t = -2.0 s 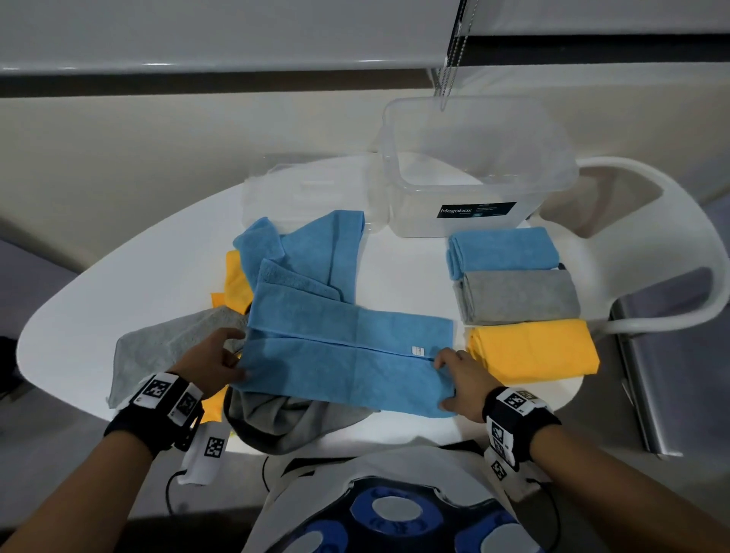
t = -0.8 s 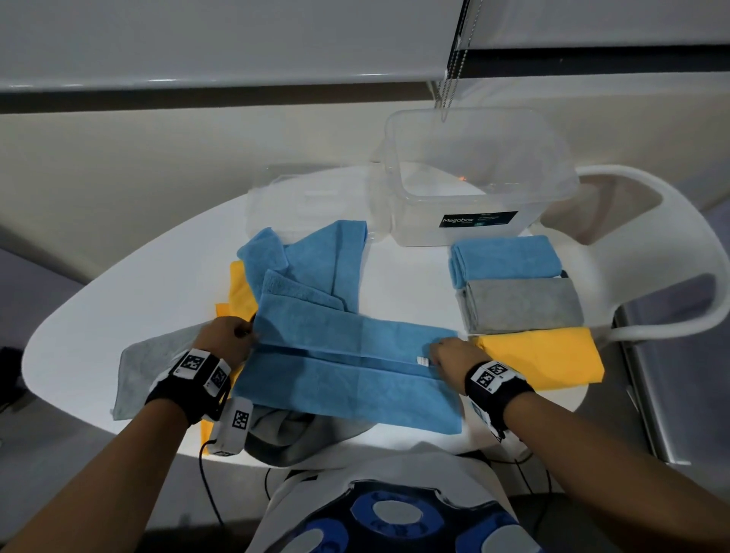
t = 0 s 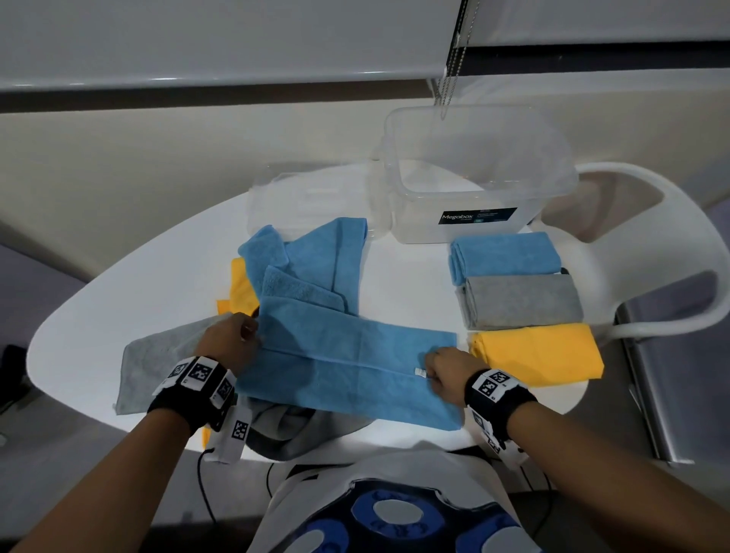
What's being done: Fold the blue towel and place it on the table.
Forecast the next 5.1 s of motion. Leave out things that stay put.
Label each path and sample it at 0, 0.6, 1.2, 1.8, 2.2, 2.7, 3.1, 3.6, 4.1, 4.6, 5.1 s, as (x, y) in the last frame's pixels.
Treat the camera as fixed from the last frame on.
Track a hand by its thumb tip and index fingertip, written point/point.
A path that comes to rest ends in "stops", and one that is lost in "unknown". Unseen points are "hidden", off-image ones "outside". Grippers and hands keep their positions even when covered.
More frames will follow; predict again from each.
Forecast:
blue towel: (351, 361) (349, 361) (377, 337) (404, 335) (398, 335) (401, 332) (403, 339) (407, 340) stops
crumpled grey towel: (299, 429) (299, 429) (299, 429) (299, 429) (292, 383) (265, 376) stops
left hand: (256, 336)/(254, 329) (260, 331)/(253, 347) (334, 255)/(331, 252) (375, 307)/(377, 294) (330, 382)/(330, 361) (385, 348)/(383, 303) (375, 313)/(378, 281) (374, 329)/(372, 263) (381, 360)/(381, 303) (384, 415)/(384, 410) (388, 423)/(389, 411)
right hand: (432, 376)/(431, 375) (420, 352)/(421, 333) (440, 368)/(437, 350) (443, 377)/(447, 338) (428, 398)/(417, 349) (411, 418)/(399, 359) (407, 340)/(404, 312) (418, 311)/(418, 259) (416, 388)/(410, 316) (458, 404)/(442, 396) (468, 424)/(457, 418)

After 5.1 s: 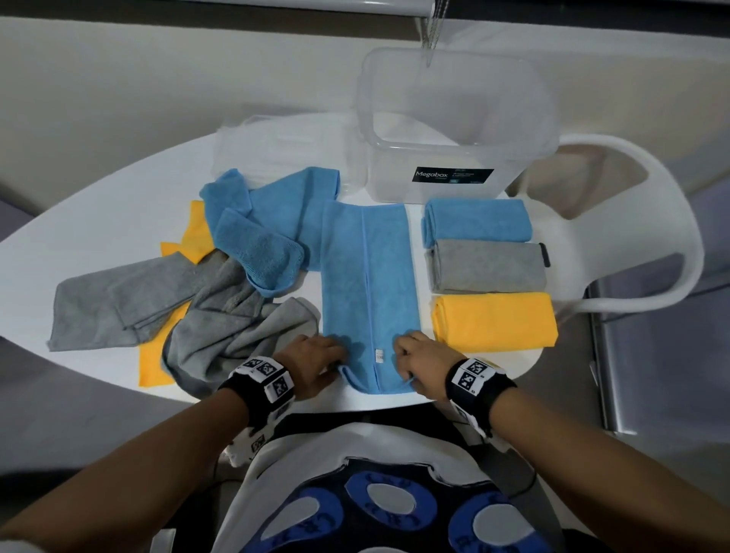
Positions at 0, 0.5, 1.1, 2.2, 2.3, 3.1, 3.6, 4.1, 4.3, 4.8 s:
blue towel: (370, 296) (369, 287) (364, 282) (363, 278) (363, 278) (364, 278) (366, 291) (365, 285) stops
left hand: (339, 376)/(343, 365) (333, 349)/(328, 348) (319, 324)/(323, 308) (317, 305)/(324, 295) (316, 305)/(321, 295) (327, 356)/(341, 312) (328, 326)/(328, 326) (326, 308)/(324, 286) (326, 306)/(324, 282) (351, 327)/(351, 289)
right hand: (419, 382)/(410, 376) (419, 383)/(407, 372) (393, 324)/(396, 298) (395, 305)/(396, 297) (396, 308)/(395, 293) (399, 331)/(369, 307) (398, 327)/(389, 319) (401, 298)/(404, 282) (384, 312)/(382, 280) (385, 338)/(374, 296)

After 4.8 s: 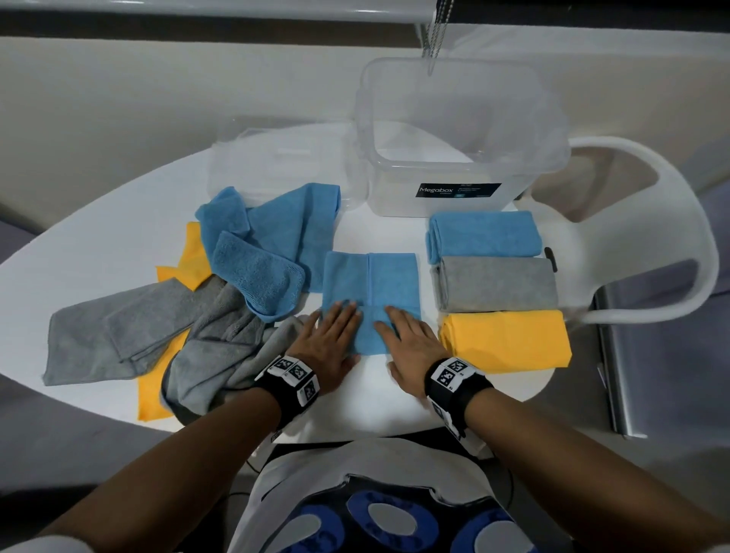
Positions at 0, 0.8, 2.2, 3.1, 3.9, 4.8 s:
blue towel: (371, 303) (371, 326) (359, 316) (367, 316) (365, 328) (402, 270)
left hand: (356, 352)/(355, 311) (340, 361)/(346, 340) (336, 292)/(332, 291) (353, 324)/(343, 293) (329, 323)/(329, 296) (372, 254)/(359, 247)
right hand: (391, 362)/(378, 317) (401, 358)/(390, 340) (383, 312)/(371, 283) (374, 333)/(385, 289) (389, 333)/(390, 305) (438, 271)/(433, 254)

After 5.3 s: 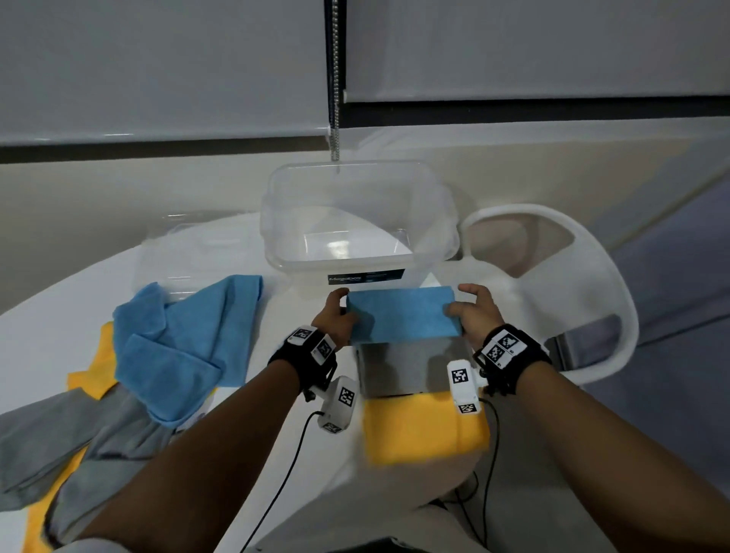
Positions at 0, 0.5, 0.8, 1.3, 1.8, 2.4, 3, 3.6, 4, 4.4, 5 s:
blue towel: (185, 342) (185, 342) (185, 342) (185, 342) (185, 342) (177, 338) (140, 339) (194, 369) (229, 357) (224, 342) (197, 289)
left hand: (354, 315)/(348, 291) (363, 311)/(364, 294) (372, 322)/(369, 296) (370, 330)/(368, 296) (254, 365)/(256, 348) (131, 357)/(124, 331) (135, 399)/(146, 341) (181, 336)/(177, 334) (158, 378)/(144, 382) (95, 345)/(102, 338) (40, 300)/(33, 290)
right hand: (443, 310)/(456, 287) (449, 304)/(448, 290) (433, 316)/(426, 296) (431, 319)/(423, 295) (354, 336)/(350, 335) (176, 377)/(184, 341) (152, 345)/(135, 341) (192, 350)/(185, 328) (276, 297)/(270, 295) (297, 277)/(299, 283) (321, 245)/(314, 258)

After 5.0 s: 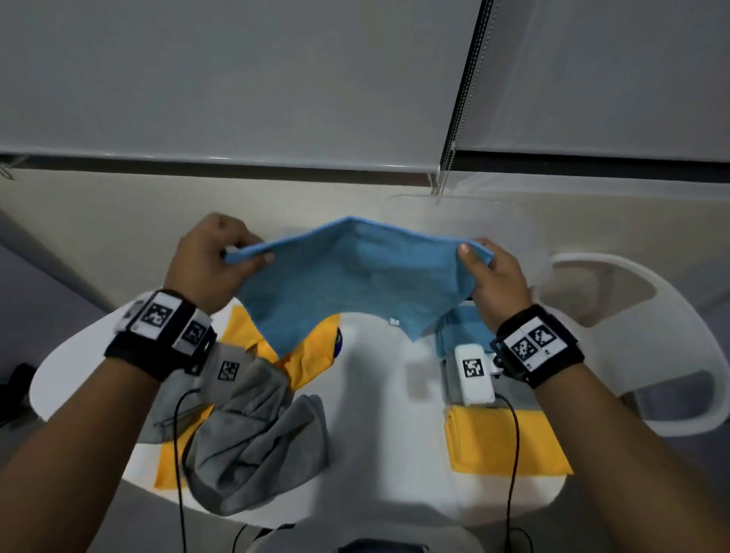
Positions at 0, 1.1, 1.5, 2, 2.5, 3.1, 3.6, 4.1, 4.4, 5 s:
blue towel: (354, 271) (344, 397) (347, 393) (346, 273) (331, 331) (330, 374) stops
left hand: (268, 258)/(261, 251) (268, 420)/(268, 411) (266, 396)/(269, 370) (243, 230)/(255, 221) (233, 347)/(236, 344) (236, 386)/(240, 376) (236, 375)/(239, 368) (241, 375)/(235, 366) (228, 416)/(228, 388) (242, 353)/(242, 346)
right hand: (460, 246)/(454, 256) (412, 421)/(419, 431) (425, 417)/(432, 425) (435, 255)/(439, 256) (413, 341)/(414, 344) (413, 411)/(417, 417) (407, 401)/(409, 399) (401, 405)/(408, 391) (389, 432)/(388, 422) (392, 377)/(387, 375)

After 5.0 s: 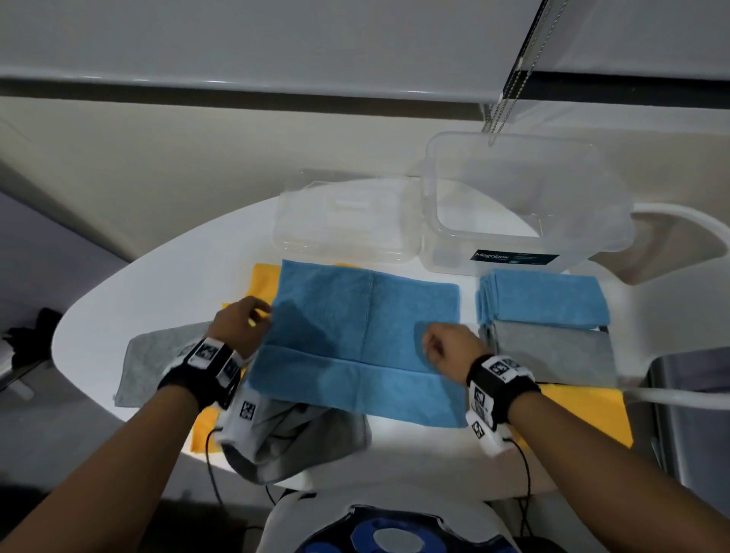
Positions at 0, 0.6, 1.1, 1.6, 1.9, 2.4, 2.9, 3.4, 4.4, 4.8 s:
blue towel: (363, 343) (365, 345) (363, 346) (362, 359) (361, 360) (361, 364) (360, 364) (362, 364) (415, 367) (409, 365)
left hand: (269, 321)/(268, 314) (297, 268)/(307, 259) (294, 275)/(305, 272) (270, 314)/(282, 310) (272, 332)/(281, 329) (269, 340)/(280, 338) (269, 342)/(252, 332) (269, 339)/(260, 348) (408, 282)/(404, 257) (378, 401)/(381, 350)
right hand: (433, 349)/(427, 347) (447, 304)/(439, 281) (439, 312)/(448, 308) (464, 345)/(455, 343) (461, 364)/(454, 366) (459, 377)/(464, 386) (435, 386)/(432, 356) (435, 398)/(428, 362) (435, 439)/(449, 432) (444, 429)/(433, 382)

